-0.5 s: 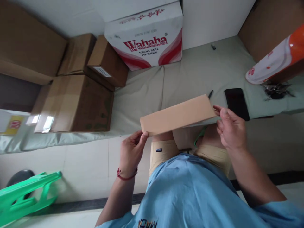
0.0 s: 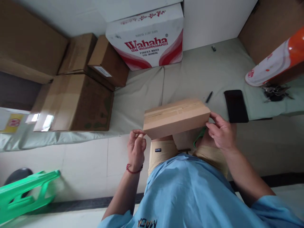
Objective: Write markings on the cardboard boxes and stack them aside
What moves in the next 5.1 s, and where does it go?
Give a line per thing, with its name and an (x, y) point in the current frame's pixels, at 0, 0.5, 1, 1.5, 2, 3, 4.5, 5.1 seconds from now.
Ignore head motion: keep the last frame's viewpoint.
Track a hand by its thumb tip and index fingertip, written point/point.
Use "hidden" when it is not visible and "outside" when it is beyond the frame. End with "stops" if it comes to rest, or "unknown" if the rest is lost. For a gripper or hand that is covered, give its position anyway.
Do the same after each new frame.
flat taped cardboard box: (176, 118) (171, 122) (168, 120) stops
ballpoint pen: (208, 99) (208, 99) (208, 99) (208, 99) (202, 104) (208, 102) (209, 103) (206, 103)
left hand: (143, 132)/(144, 135) (151, 140)/(143, 133) (128, 136)/(133, 129) (135, 132)/(128, 128) (185, 121)/(188, 114) (188, 124)/(191, 113) (188, 125)/(186, 111) (189, 124)/(186, 110)
right hand: (205, 122)/(204, 113) (200, 126)/(200, 117) (204, 124)/(203, 117) (209, 111)/(206, 107) (208, 104)/(205, 104) (200, 100)/(197, 103) (197, 103)/(197, 105) (194, 102)/(194, 106)

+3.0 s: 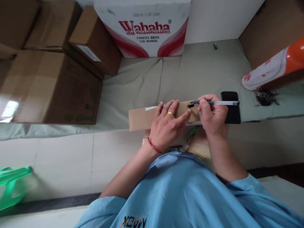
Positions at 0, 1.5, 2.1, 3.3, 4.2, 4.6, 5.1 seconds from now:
ballpoint pen: (215, 103) (214, 103) (209, 103) (216, 103) (214, 99) (220, 101) (232, 98)
left hand: (186, 123)/(190, 111) (186, 123)/(185, 109) (186, 123)/(185, 108) (182, 122)/(190, 113) (183, 123)/(190, 113) (182, 122)/(190, 113) (184, 122)/(187, 112)
right hand: (202, 99)/(198, 102) (198, 101)/(197, 104) (195, 101)/(194, 104) (202, 103)/(199, 107) (201, 98)/(198, 102) (205, 99)/(202, 104) (219, 94)/(215, 98)

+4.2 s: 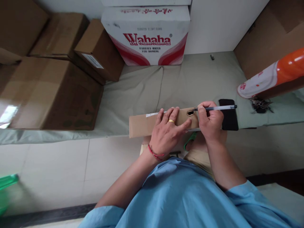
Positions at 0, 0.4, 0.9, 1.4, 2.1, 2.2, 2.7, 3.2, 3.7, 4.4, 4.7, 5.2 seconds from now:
ballpoint pen: (213, 108) (219, 110) (230, 107) (200, 103) stops
black smartphone: (229, 115) (229, 115) (229, 115) (229, 115) (234, 113) (234, 114) (233, 127) (234, 130) (226, 124) (205, 124) (202, 125) (212, 121)
left hand: (183, 129)/(190, 120) (182, 129)/(190, 120) (184, 129)/(187, 119) (181, 130)/(184, 120) (156, 133)/(153, 113) (157, 133)/(154, 114) (157, 133)/(153, 114) (180, 134)/(182, 125) (181, 126)/(188, 119) (181, 126)/(187, 122) (180, 127)/(186, 124) (180, 127)/(186, 122)
right hand: (200, 106)/(197, 110) (204, 107)/(201, 111) (217, 103)/(213, 106) (215, 109)/(219, 106) (218, 117)/(235, 116) (220, 118)/(236, 116) (215, 131)/(218, 122) (212, 135)/(222, 122) (200, 137)/(220, 120) (187, 134)/(209, 119) (185, 134)/(207, 119) (189, 129)/(215, 117)

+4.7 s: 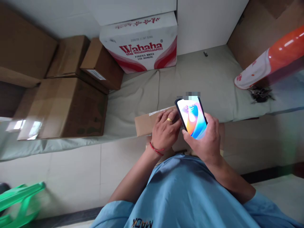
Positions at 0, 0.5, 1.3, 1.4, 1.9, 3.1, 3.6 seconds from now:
flat taped cardboard box: (165, 120) (166, 121) (168, 119) (168, 119) (174, 126) (92, 113) (105, 104)
black smartphone: (192, 118) (200, 114) (228, 101) (229, 101) (231, 104) stops
left hand: (179, 124)/(184, 121) (179, 124)/(185, 118) (176, 124)/(183, 116) (176, 126)/(183, 117) (152, 140)/(149, 123) (107, 128)/(77, 134) (119, 123)/(105, 128)
right hand: (184, 130)/(202, 113) (187, 124)/(209, 110) (221, 106)/(231, 104) (220, 107)/(225, 102) (204, 107)/(197, 113) (190, 112)/(188, 106) (190, 114)/(187, 111)

